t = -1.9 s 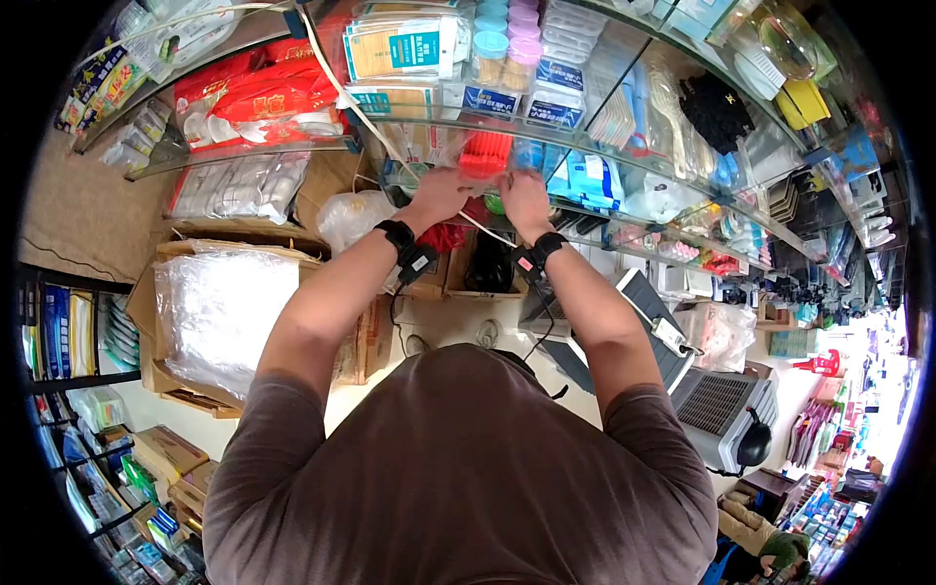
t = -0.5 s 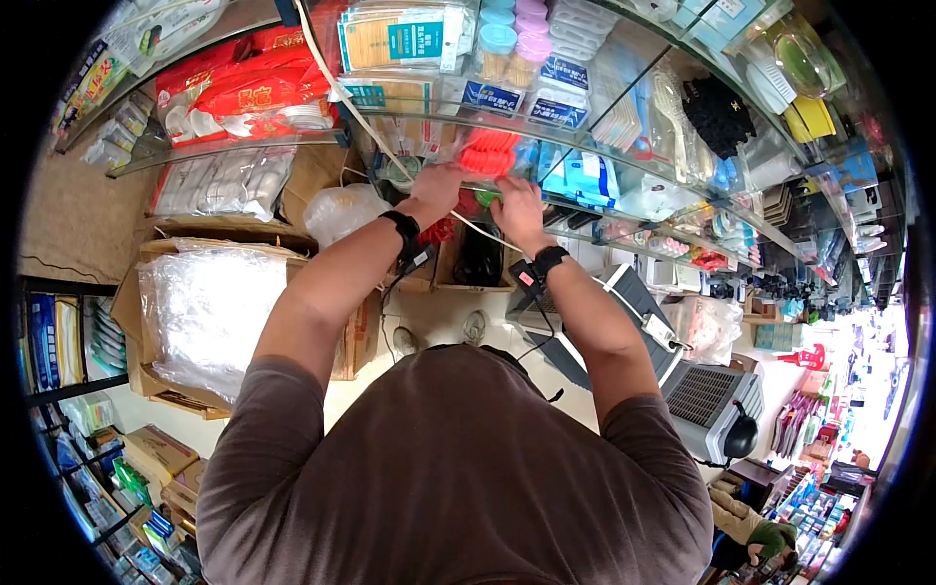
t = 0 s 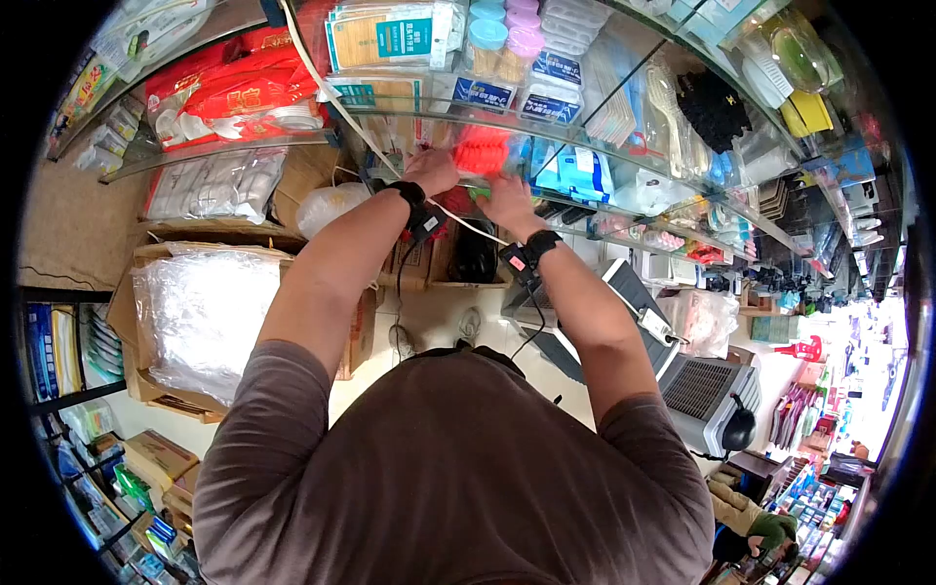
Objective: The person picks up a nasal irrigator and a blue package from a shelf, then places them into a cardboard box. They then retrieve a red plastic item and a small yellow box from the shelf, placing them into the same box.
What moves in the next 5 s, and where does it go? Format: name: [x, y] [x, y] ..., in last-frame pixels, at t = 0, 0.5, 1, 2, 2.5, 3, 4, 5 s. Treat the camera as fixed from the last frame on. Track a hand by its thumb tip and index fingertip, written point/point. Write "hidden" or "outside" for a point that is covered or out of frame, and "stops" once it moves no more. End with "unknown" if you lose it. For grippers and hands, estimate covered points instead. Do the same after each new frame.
left hand: [448, 171]/[444, 162] [467, 190]/[459, 175] [468, 186]/[455, 172] [470, 166]/[456, 140] [469, 175]/[465, 143] [480, 157]/[474, 117] [473, 149]/[465, 128] [448, 175]/[440, 151]
right hand: [481, 199]/[489, 177] [491, 198]/[495, 182] [502, 172]/[514, 149] [481, 145]/[494, 122] [472, 151]/[489, 121] [487, 157]/[506, 123] [488, 141]/[494, 120] [507, 142]/[504, 126]

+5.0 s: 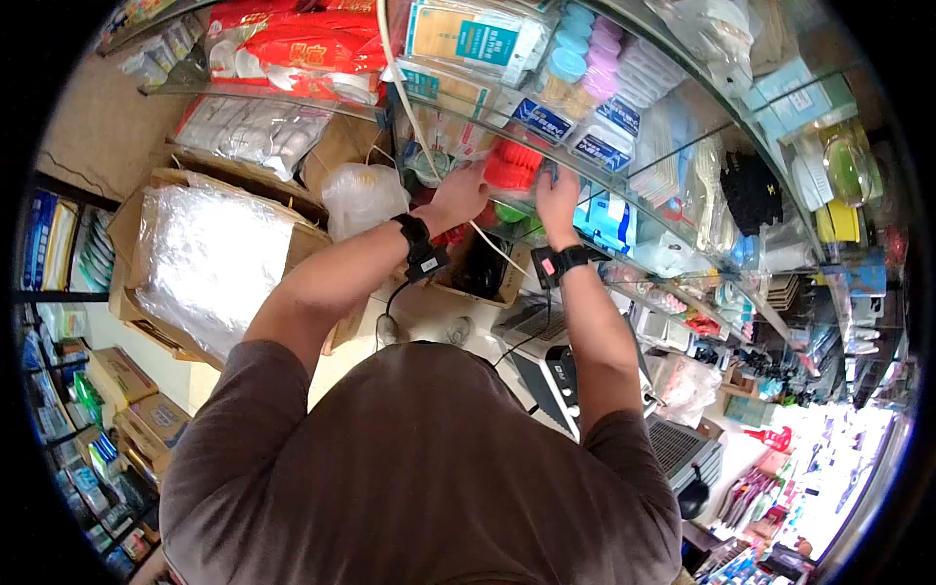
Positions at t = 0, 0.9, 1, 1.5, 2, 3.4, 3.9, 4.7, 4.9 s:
left hand: [483, 187]/[483, 162] [489, 184]/[480, 176] [490, 184]/[479, 175] [483, 177]/[480, 177] [492, 193]/[491, 173] [478, 200]/[484, 188] [473, 186]/[475, 181] stops
right hand: [550, 172]/[551, 155] [514, 199]/[532, 168] [511, 198]/[526, 166] [507, 199]/[520, 164] [518, 215]/[539, 185] [511, 223]/[526, 201] [507, 220]/[524, 199] stops

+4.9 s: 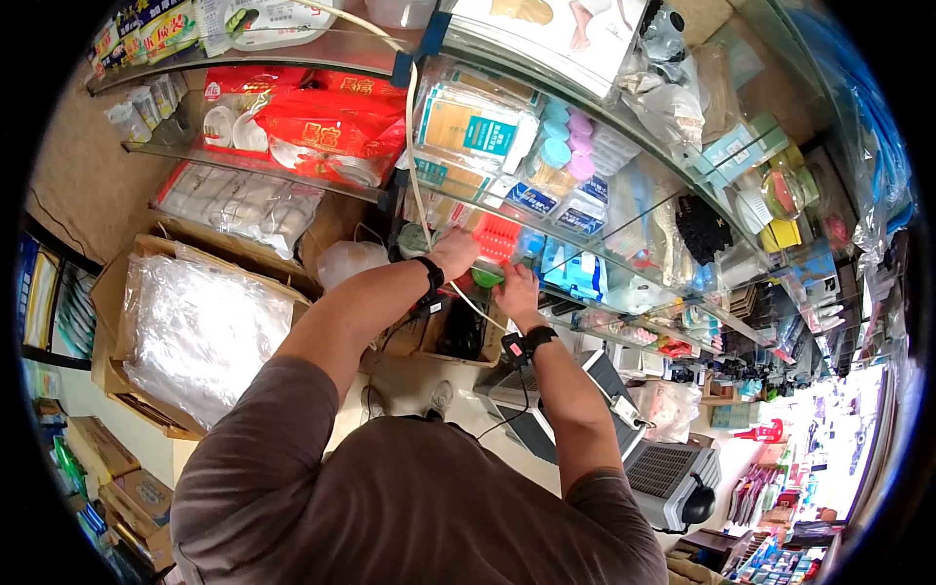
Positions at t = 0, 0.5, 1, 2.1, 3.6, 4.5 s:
left hand: [464, 252]/[464, 251] [463, 254]/[463, 253] [457, 242]/[455, 243] [474, 272]/[474, 256] [395, 333]/[391, 341] [415, 409]/[412, 401]
right hand: [496, 289]/[503, 265] [497, 288]/[505, 265] [497, 288]/[505, 264] [494, 288]/[500, 265] [586, 442]/[595, 439] [597, 432]/[606, 421]

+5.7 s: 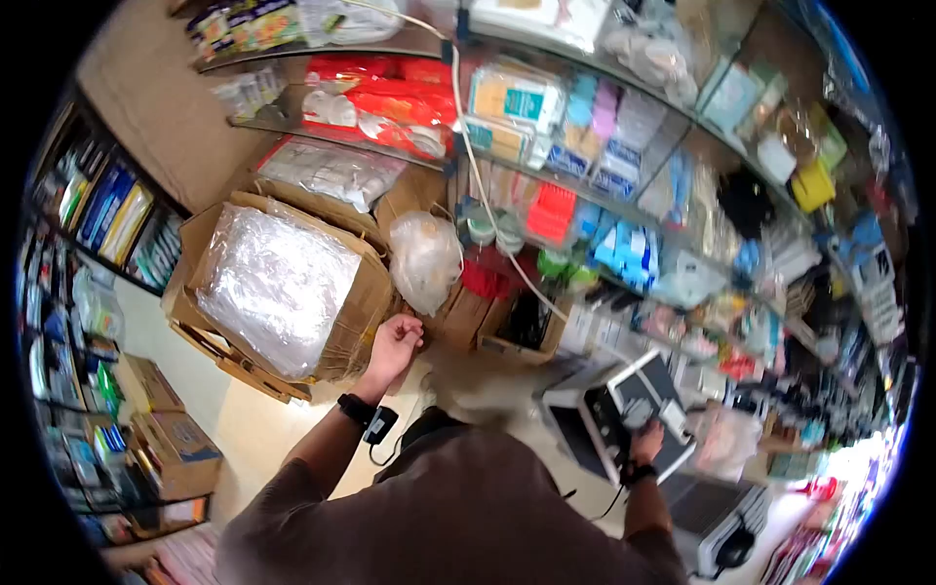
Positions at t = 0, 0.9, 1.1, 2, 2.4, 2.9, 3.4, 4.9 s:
left hand: [416, 329]/[419, 326] [402, 274]/[407, 273] [406, 266]/[411, 266] [393, 257]/[399, 257] [394, 258]/[399, 258] [399, 260]/[405, 260] [387, 263]/[393, 262] [376, 276]/[381, 275]
right hand: [637, 428]/[648, 421] [594, 407]/[602, 405] [592, 406]/[596, 405] [577, 331]/[578, 329] [576, 330]/[580, 325] [577, 332]/[579, 328] [570, 324]/[571, 320] [531, 245]/[558, 245]

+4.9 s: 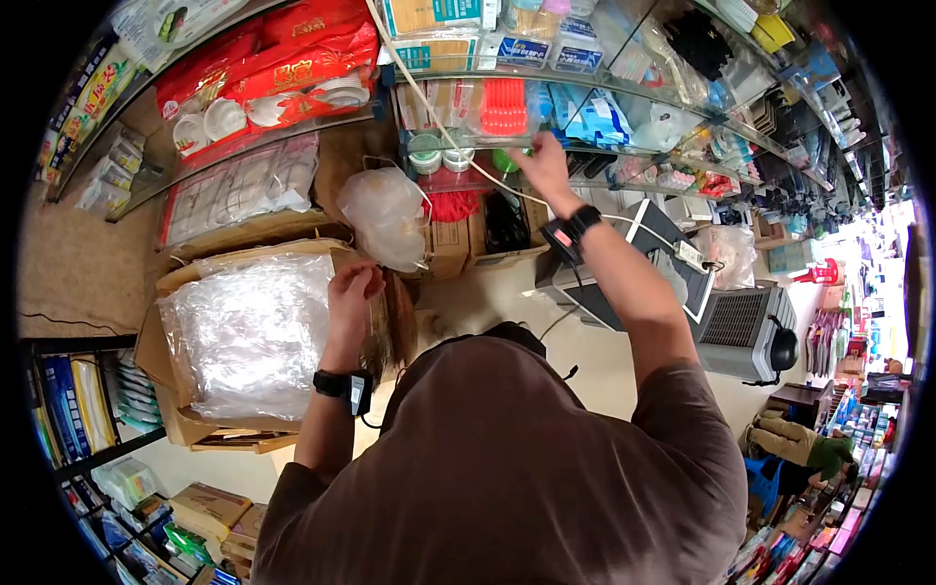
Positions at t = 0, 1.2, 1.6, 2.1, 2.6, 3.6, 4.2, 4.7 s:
red plastic items in a clear bag: [503, 108] [507, 99] [518, 101] [524, 124] [570, 197] [544, 263] [370, 365] [281, 338]
left hand: [368, 270]/[373, 266] [343, 281]/[352, 278] [349, 276]/[355, 275] [368, 269]/[376, 267] [441, 240]/[446, 233] [506, 342]/[501, 320] [367, 407]/[361, 386] [268, 366]/[286, 350]
right hand: [510, 152]/[534, 140] [483, 100]/[530, 88] [500, 117]/[539, 102] [526, 149]/[552, 130] [605, 235]/[593, 212] [595, 284]/[567, 254] [405, 365]/[383, 333] [301, 361]/[286, 324]

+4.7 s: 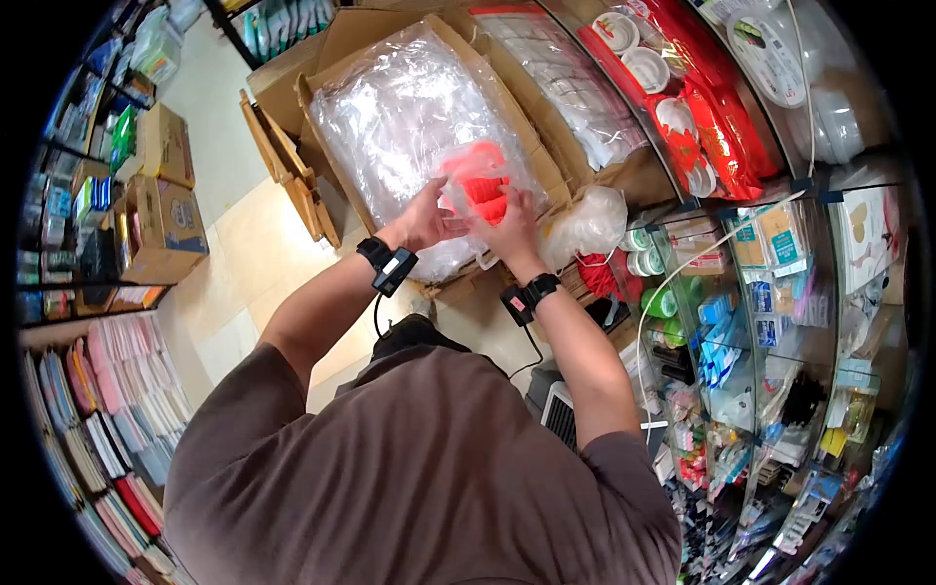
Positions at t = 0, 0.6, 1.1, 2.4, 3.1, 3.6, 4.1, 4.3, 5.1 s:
red plastic items in a clear bag: [480, 184] [477, 203] stops
small yellow-brown cardboard box: hidden hidden hidden hidden hidden [721, 287] [708, 336] [698, 365] [565, 229]
left hand: [446, 178]/[458, 189] [449, 183]/[454, 199] [441, 184]/[454, 194] [542, 289]/[549, 290] [540, 297]/[548, 298] [560, 290]/[565, 292] [595, 277]/[601, 283] [602, 273]/[608, 280] [540, 251]/[534, 213]
right hand: [473, 215]/[503, 187] [482, 247]/[495, 226] [553, 258]/[563, 247] [713, 271]/[722, 268] [716, 260]/[737, 270] [742, 294]/[750, 297] [715, 369]/[723, 369] [713, 406]/[711, 394] [619, 278]/[620, 249]

